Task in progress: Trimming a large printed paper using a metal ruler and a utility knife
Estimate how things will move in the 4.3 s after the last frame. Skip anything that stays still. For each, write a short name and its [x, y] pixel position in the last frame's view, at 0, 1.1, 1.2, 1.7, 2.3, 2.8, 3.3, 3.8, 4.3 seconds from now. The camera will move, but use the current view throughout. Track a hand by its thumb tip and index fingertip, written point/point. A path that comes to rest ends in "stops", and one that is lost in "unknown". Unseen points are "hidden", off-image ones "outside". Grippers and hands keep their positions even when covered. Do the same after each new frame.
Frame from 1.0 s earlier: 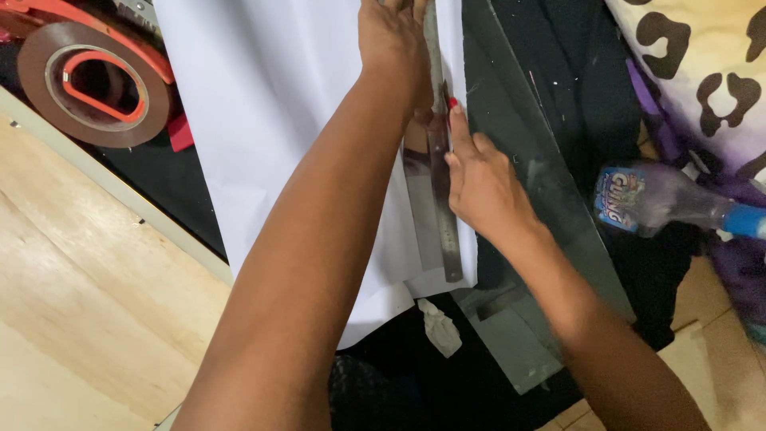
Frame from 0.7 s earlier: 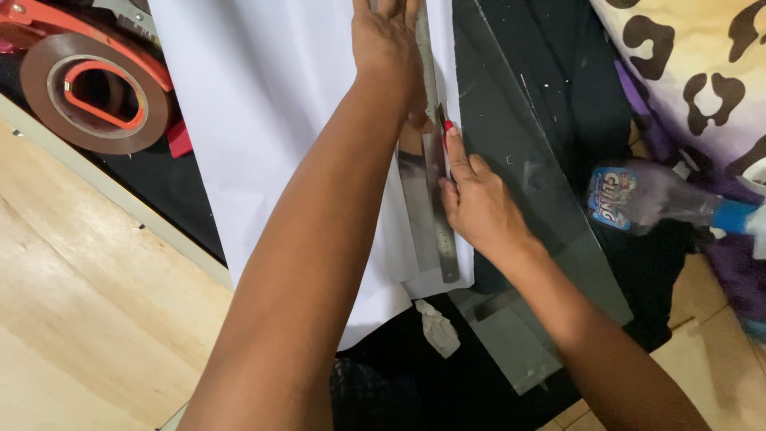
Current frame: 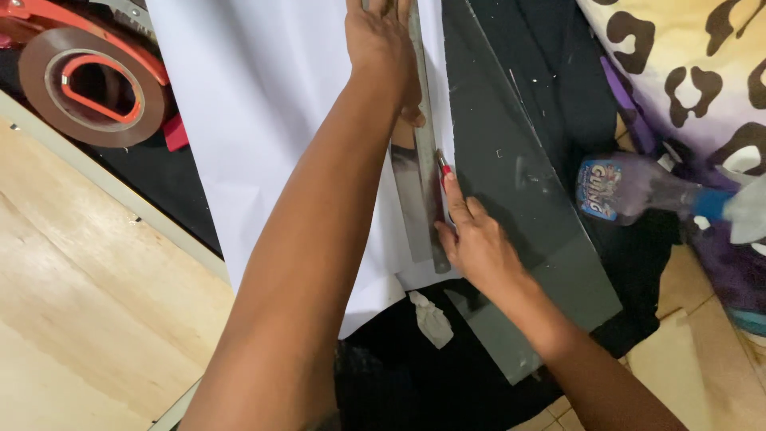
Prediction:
red utility knife: [445, 170] [443, 205] [446, 225] [446, 232] [456, 233] [460, 229] [458, 229] [459, 253] [463, 276]
left hand: [409, 125]/[393, 1] [419, 181]/[416, 97] [416, 178]/[416, 98] [424, 206]/[420, 146] [433, 234]/[431, 149] [435, 232]/[426, 146] [435, 233]/[430, 151] [429, 229]/[428, 146] [427, 227]/[430, 146]
right hand: [443, 227]/[450, 173] [444, 260]/[449, 210] [448, 279]/[451, 230] [446, 280]/[451, 237] [459, 274]/[458, 237] [461, 267]/[462, 234] [461, 270]/[461, 233] [465, 294]/[462, 258] [468, 320]/[469, 283]

